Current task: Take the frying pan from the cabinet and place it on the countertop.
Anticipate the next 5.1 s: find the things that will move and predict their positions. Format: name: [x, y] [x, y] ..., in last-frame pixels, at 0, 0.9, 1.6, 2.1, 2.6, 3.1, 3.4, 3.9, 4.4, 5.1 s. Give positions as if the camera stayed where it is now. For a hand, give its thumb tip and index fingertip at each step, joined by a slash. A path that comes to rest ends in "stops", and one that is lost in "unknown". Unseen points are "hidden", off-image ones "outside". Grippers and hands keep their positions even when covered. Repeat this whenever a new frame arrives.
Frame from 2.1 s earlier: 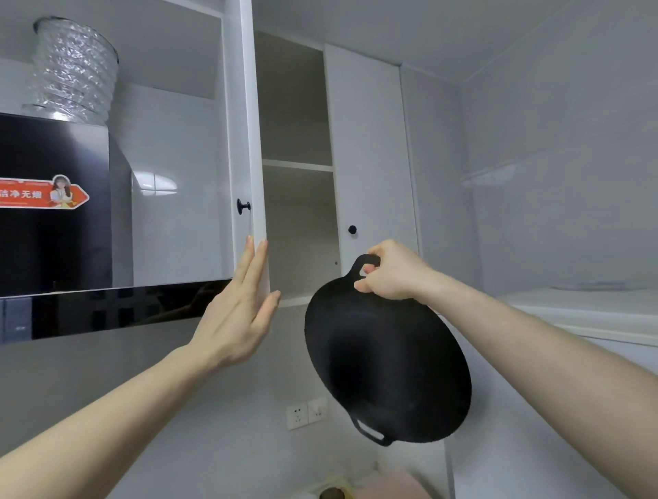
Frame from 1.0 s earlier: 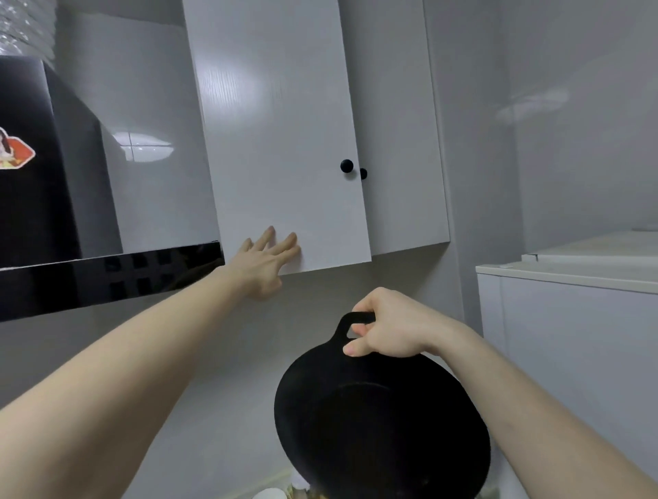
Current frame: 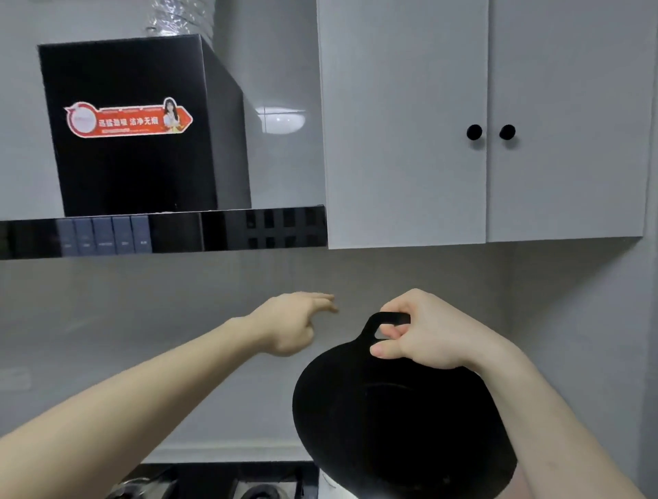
black two-handled frying pan: [403, 422] outside outside outside outside outside outside outside outside outside
left hand: [298, 322]/[338, 306] outside outside outside outside outside outside outside outside outside
right hand: [370, 350]/[370, 330] outside outside outside outside outside outside outside outside outside

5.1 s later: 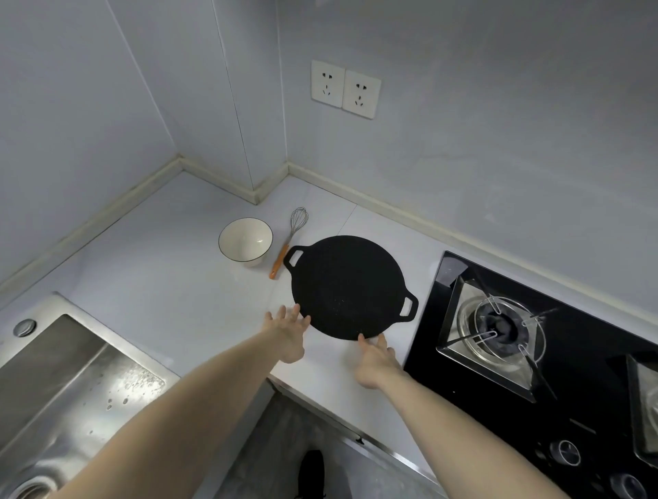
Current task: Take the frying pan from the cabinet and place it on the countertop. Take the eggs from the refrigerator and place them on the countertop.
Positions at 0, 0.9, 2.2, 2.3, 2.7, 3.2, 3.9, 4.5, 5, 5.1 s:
black two-handled frying pan: [347, 287] [351, 251] [348, 252] [348, 252] [348, 252] hidden hidden hidden hidden hidden
left hand: [288, 343]/[308, 311] [297, 313]/[315, 279] [355, 395]/[378, 358] [394, 413]/[423, 375] outside unknown
right hand: [372, 368]/[362, 330] [372, 335]/[372, 294] [432, 414]/[438, 365] [476, 441]/[484, 389] outside unknown

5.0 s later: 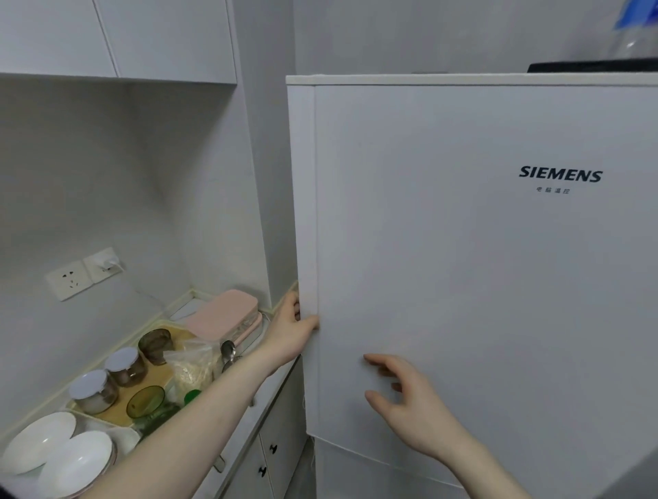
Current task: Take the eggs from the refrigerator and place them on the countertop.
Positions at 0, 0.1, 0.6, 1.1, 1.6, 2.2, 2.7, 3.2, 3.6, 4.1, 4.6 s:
white upper refrigerator door: [483, 288] [475, 292] [454, 313] [534, 453] outside stops
light brown egg: hidden hidden hidden hidden hidden outside outside [598, 473] [597, 471] [598, 461] [592, 433]
left hand: [318, 323]/[313, 302] [312, 330]/[309, 314] [245, 414]/[282, 401] [193, 472]/[243, 491] [250, 462]/[293, 475] [458, 486]/[507, 490] [568, 456]/[592, 442] [615, 480]/[591, 457] [609, 488]/[596, 458] [612, 467]/[600, 460] [611, 434]/[606, 433]
right hand: [369, 395]/[366, 359] [356, 409]/[353, 373] outside/[232, 469] outside/[248, 470] outside outside outside outside/[612, 493] outside outside outside

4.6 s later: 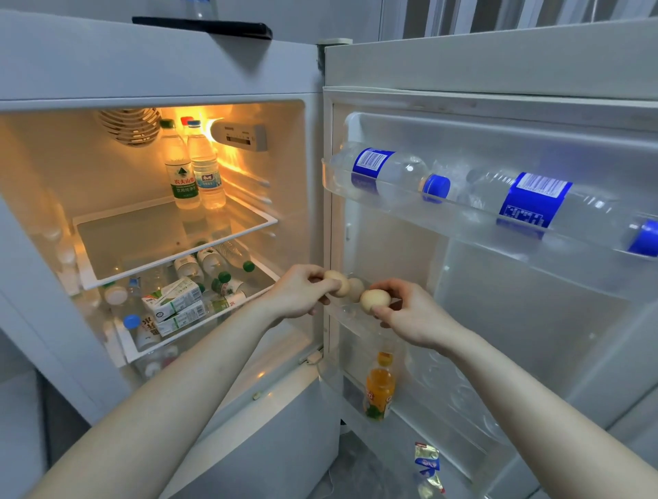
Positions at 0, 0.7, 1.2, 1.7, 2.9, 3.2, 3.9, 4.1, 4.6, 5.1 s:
light brown egg: [336, 283] [237, 425] hidden hidden hidden hidden hidden hidden hidden hidden
pale tan egg: [375, 300] [295, 378] outside hidden hidden hidden hidden hidden hidden hidden
left hand: [338, 281]/[335, 283] [220, 415]/[229, 400] unknown
right hand: [371, 306]/[369, 288] [300, 384]/[279, 363] outside unknown

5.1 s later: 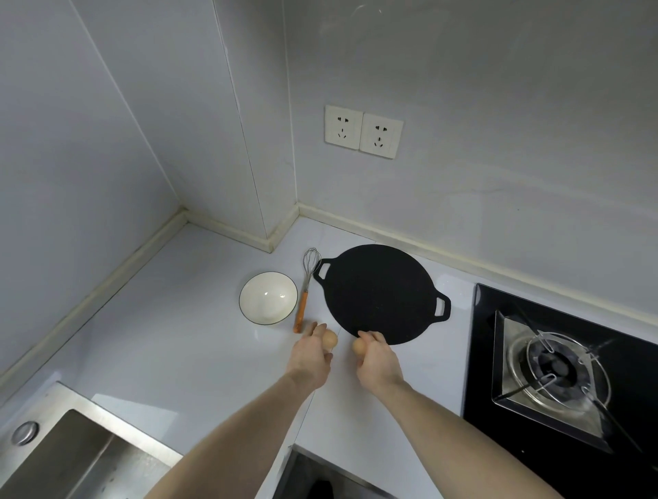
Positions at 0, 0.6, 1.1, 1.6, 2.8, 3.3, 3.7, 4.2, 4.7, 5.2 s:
pale tan egg: [359, 347] [362, 354] [362, 354] [367, 373] [361, 352] [364, 355] [365, 358] [361, 366] [361, 366] hidden
left hand: [328, 352]/[321, 323] [324, 376]/[321, 340] [361, 417]/[361, 384] [378, 420]/[362, 380] [357, 364]/[364, 331] [354, 372]/[369, 335] [360, 368]/[367, 331] [372, 419]/[375, 392] [499, 489]/[508, 459] outside
right hand: [370, 362]/[363, 331] [379, 386]/[383, 345] [423, 444]/[426, 392] [445, 480]/[444, 423] [407, 405]/[405, 373] [410, 408]/[407, 375] [414, 411]/[412, 378] [426, 432]/[422, 394] outside/[568, 469] unknown

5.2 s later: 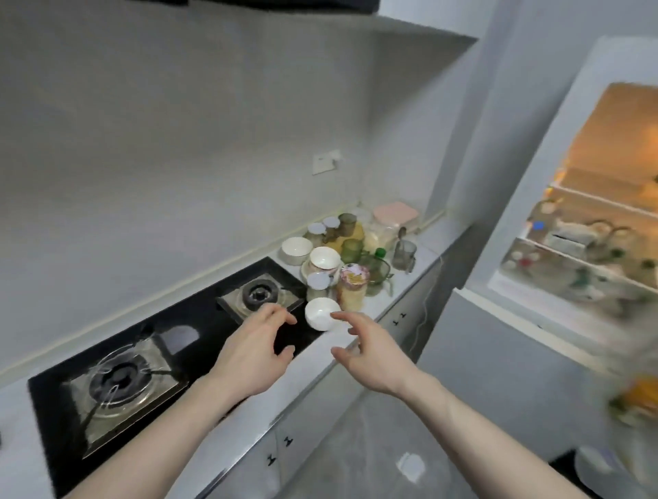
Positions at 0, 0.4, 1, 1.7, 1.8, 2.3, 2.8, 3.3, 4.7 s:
off-white egg: hidden hidden outside outside outside outside [641, 224] [484, 234] outside
yellowish egg: hidden outside outside outside outside outside outside [509, 239] outside
left hand: [295, 343]/[296, 318] [468, 279]/[477, 261] [656, 275]/outside outside outside outside [635, 243]/[647, 229] [470, 252]/[472, 237] outside
right hand: [333, 347]/[332, 312] [503, 299]/[510, 271] outside outside outside outside outside [504, 239]/[507, 229] outside

